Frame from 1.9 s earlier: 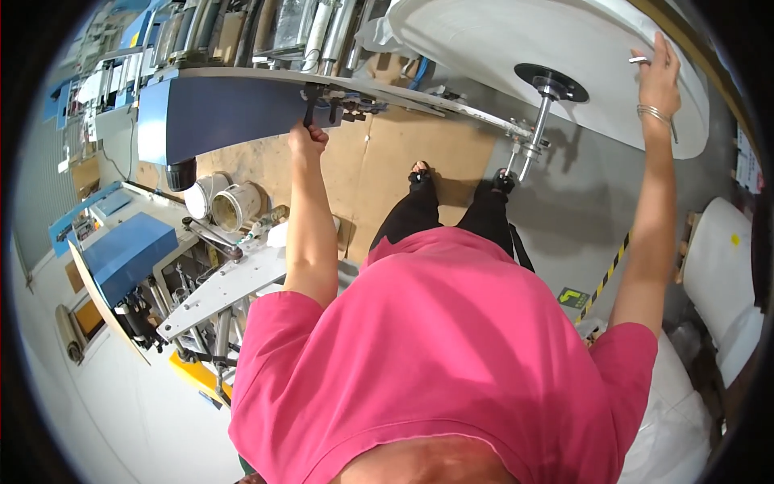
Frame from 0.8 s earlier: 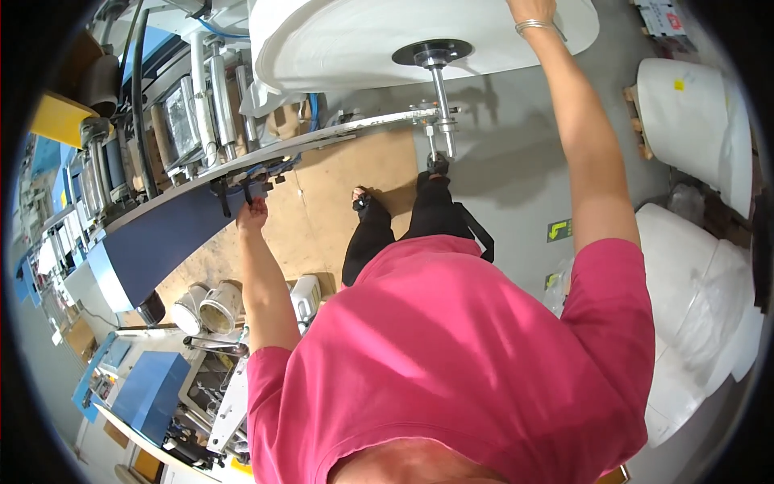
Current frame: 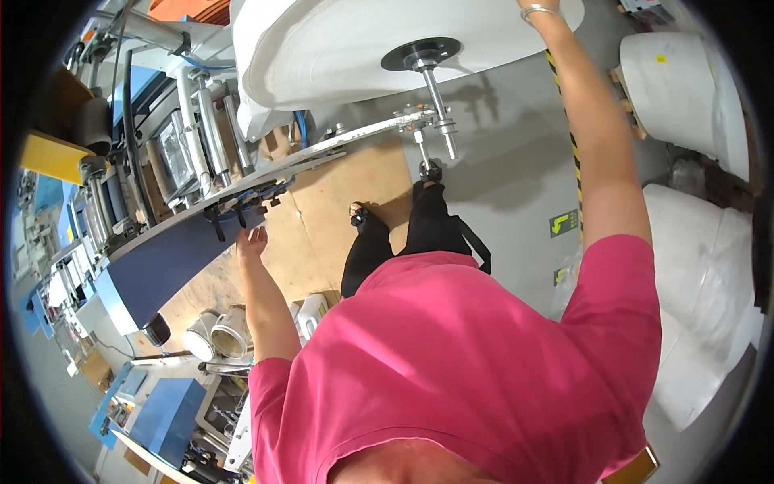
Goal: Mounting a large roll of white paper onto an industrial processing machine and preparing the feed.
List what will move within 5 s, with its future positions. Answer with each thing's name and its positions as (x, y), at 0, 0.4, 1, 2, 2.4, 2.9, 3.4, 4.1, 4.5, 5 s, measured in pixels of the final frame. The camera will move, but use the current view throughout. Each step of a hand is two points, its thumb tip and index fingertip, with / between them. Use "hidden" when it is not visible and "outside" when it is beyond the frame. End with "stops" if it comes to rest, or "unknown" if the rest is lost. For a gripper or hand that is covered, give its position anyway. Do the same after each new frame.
large white paper roll: (405, 42) (396, 6) (396, 6) (396, 6) (396, 6) (396, 6) (432, 36) outside stops
metal hex key: hidden outside (474, 274) (583, 155) (589, 100) (588, 38) outside outside outside (547, 100)
left hand: (237, 227)/(248, 225) (238, 243)/(247, 245) (380, 171)/(358, 156) (587, 61)/(591, 38) (582, 76)/(574, 79) (534, 79)/(529, 88) (536, 80)/(532, 81) (549, 57)/(533, 56) (585, 107)/(578, 107) (543, 150)/(535, 148)
right hand: outside outside (470, 288)/(473, 275) (583, 161)/(580, 159) (605, 233)/(607, 233) (591, 41)/(584, 35) outside outside outside (551, 102)/(543, 98)

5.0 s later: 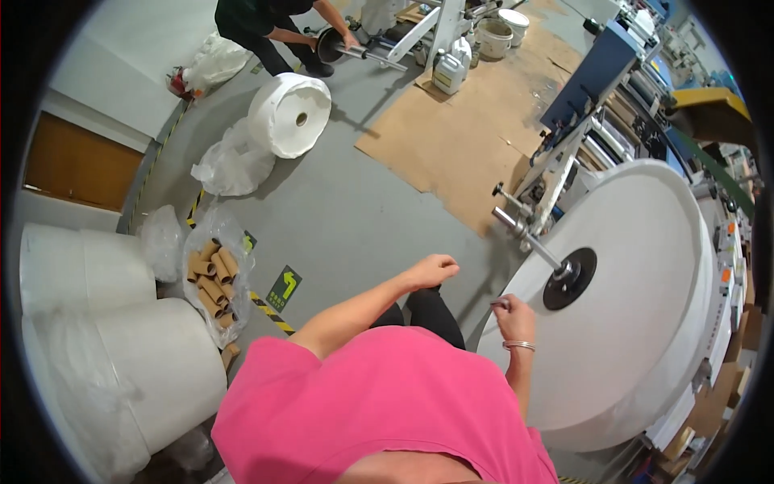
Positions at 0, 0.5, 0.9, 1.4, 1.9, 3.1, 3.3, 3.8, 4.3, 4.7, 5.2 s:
metal hex key: (498, 304) (494, 273) (508, 291) (487, 231) (460, 210) (452, 228) (458, 222) (455, 217) (449, 222) (451, 226) (461, 302)
left hand: (457, 269)/(455, 270) (454, 224)/(452, 230) (461, 231)/(459, 235) (435, 200)/(435, 201) (424, 199)/(423, 200) (419, 189)/(413, 165) (377, 93)/(348, 91) (381, 103)/(353, 93) (397, 198)/(393, 195) (414, 217)/(413, 205) (406, 234)/(405, 222)
right hand: (496, 305)/(500, 303) (492, 274)/(492, 284) (509, 293)/(504, 300) (488, 233)/(488, 238) (459, 214)/(464, 215) (452, 230)/(461, 232) (457, 229)/(466, 231) (457, 221)/(464, 221) (451, 226)/(460, 225) (454, 229)/(463, 231) (450, 226)/(450, 222)

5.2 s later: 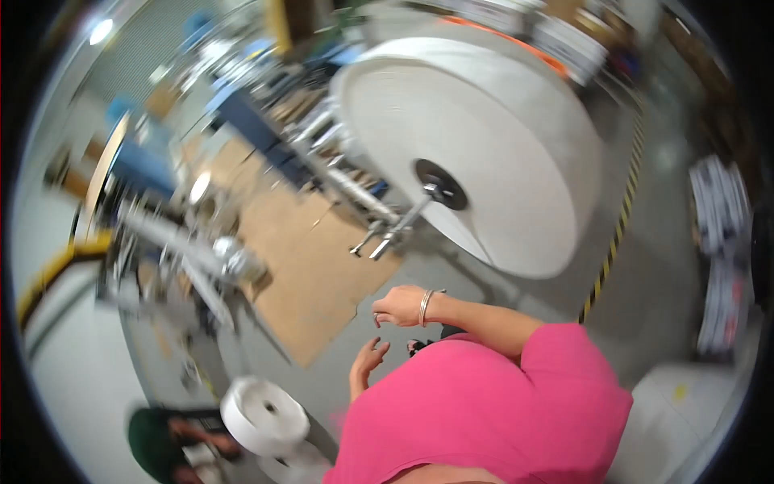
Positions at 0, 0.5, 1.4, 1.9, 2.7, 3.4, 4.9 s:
large white paper roll: (466, 157) (466, 157) (512, 170) (507, 152) (507, 152) (507, 152) (464, 140)
metal hex key: (454, 313) (525, 310) (620, 240) (614, 217) (602, 208) (515, 317) (507, 100)
left hand: (389, 344)/(379, 341) (497, 266)/(473, 249) (520, 187)/(500, 176) (563, 195)/(532, 201) (591, 278)/(577, 278) (503, 358)/(480, 356) (371, 238)/(363, 228)
right hand: (384, 316)/(381, 314) (531, 313)/(524, 309) (625, 240)/(621, 239) (607, 195)/(604, 199) (610, 209)/(605, 206) (525, 305)/(519, 303) (505, 101)/(515, 78)

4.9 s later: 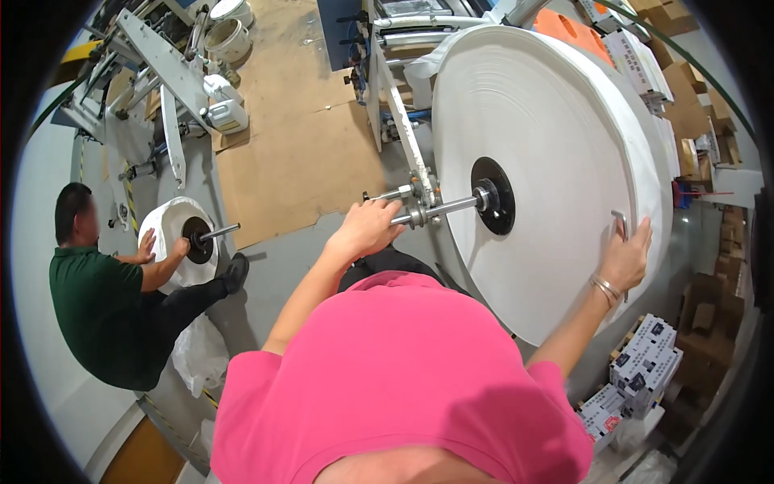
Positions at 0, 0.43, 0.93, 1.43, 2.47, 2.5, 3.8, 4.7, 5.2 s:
large white paper roll: (547, 181) (550, 186) (546, 182) (539, 180) (556, 167) (559, 167) (535, 159) (537, 147) (532, 151)
metal hex key: (623, 223) (610, 283) (591, 311) (584, 332) (624, 267) (624, 264) (618, 265) (618, 230) (618, 179)
left hand: (401, 228)/(396, 207) (451, 223)/(455, 198) (487, 39)/(496, 54) (452, 21)/(458, 40) outside/(483, 4) outside (460, 20)/(461, 33) (423, 41)/(420, 52) (433, 75)/(434, 84)
right hand: (621, 222)/(646, 219) (611, 282)/(634, 282) (592, 310)/(615, 313) (586, 327)/(605, 331) (623, 272)/(636, 264) (624, 269)/(636, 261) (619, 257)/(640, 262) (631, 223)/(652, 219) (622, 178)/(642, 166)

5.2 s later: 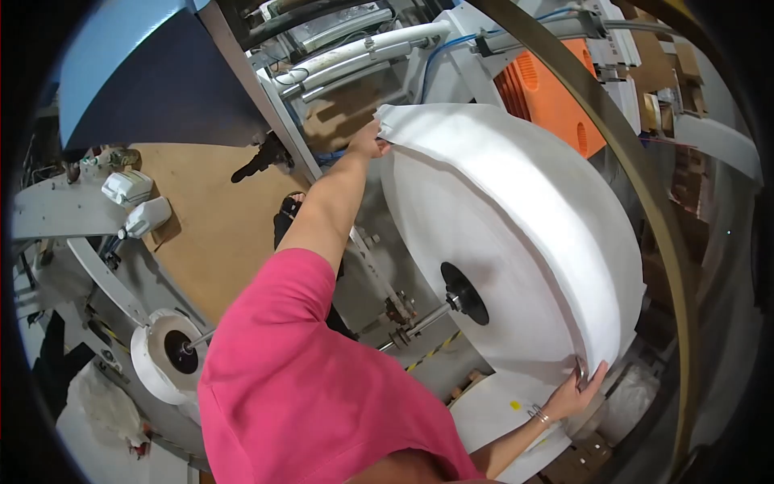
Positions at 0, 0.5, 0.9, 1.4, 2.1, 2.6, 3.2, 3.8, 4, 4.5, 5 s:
large white paper roll: (508, 242) (512, 234) (513, 237) (506, 242) (507, 271) (519, 282) (533, 288) (529, 280) (515, 291) (505, 295) (505, 295)
metal hex key: (579, 369) (581, 377) (575, 361) (570, 363) (572, 363) (569, 363) (567, 378) (564, 361) (568, 360) (537, 356) (486, 297)
left hand: (377, 120)/(380, 129) (414, 71)/(410, 73) (378, 104)/(379, 98) (388, 138)/(389, 121) (240, 169)/(245, 175) (238, 146)/(246, 154) (239, 135)/(250, 145) (237, 147)/(247, 147) (245, 148)/(254, 152) (245, 154)/(247, 159) (307, 190)/(311, 204)
right hand: (583, 367)/(604, 363) (583, 377)/(604, 369) (578, 360)/(603, 350) (575, 362)/(598, 352) (580, 359)/(600, 355) (576, 365)/(594, 362) (572, 377)/(587, 380) (576, 356)/(598, 359) (578, 355)/(595, 355) (555, 350)/(577, 354) (500, 289)/(517, 280)

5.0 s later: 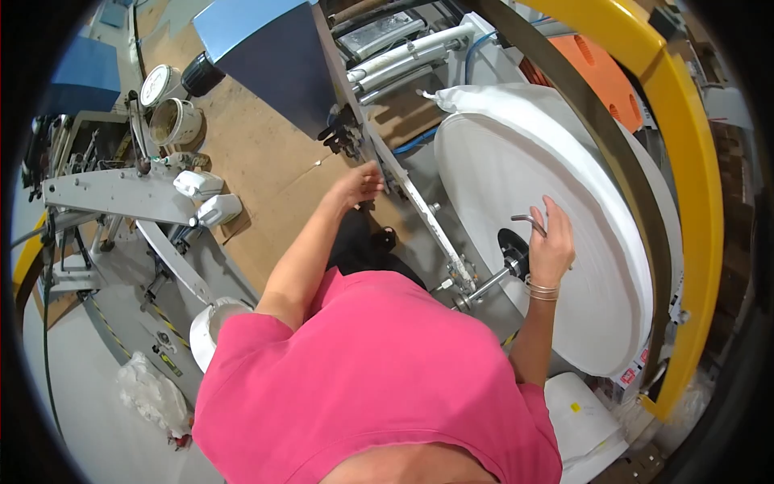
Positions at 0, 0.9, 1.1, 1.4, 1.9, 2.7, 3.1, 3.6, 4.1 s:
large white paper roll: (550, 230) (536, 177) (527, 166) (526, 165) (531, 169) (526, 213) stops
metal hex key: (530, 221) (583, 237) (582, 238) (581, 243) (573, 225) (382, 202) (338, 171) (384, 100) hidden
left hand: (374, 161)/(377, 175) (429, 96)/(427, 91) (399, 86)/(403, 84) (395, 91)/(388, 83) (412, 79)/(429, 81) (368, 220)/(365, 217) (312, 191)/(312, 188) (299, 162)/(298, 153) (302, 144)/(303, 136)
right hand: (541, 214)/(553, 201) (601, 231)/(618, 220) (600, 231)/(616, 221) (601, 239)/(616, 222) (592, 223)/(608, 202) (380, 183)/(381, 199) (361, 154)/(361, 162) (371, 105)/(375, 100) (368, 102)/(368, 99)

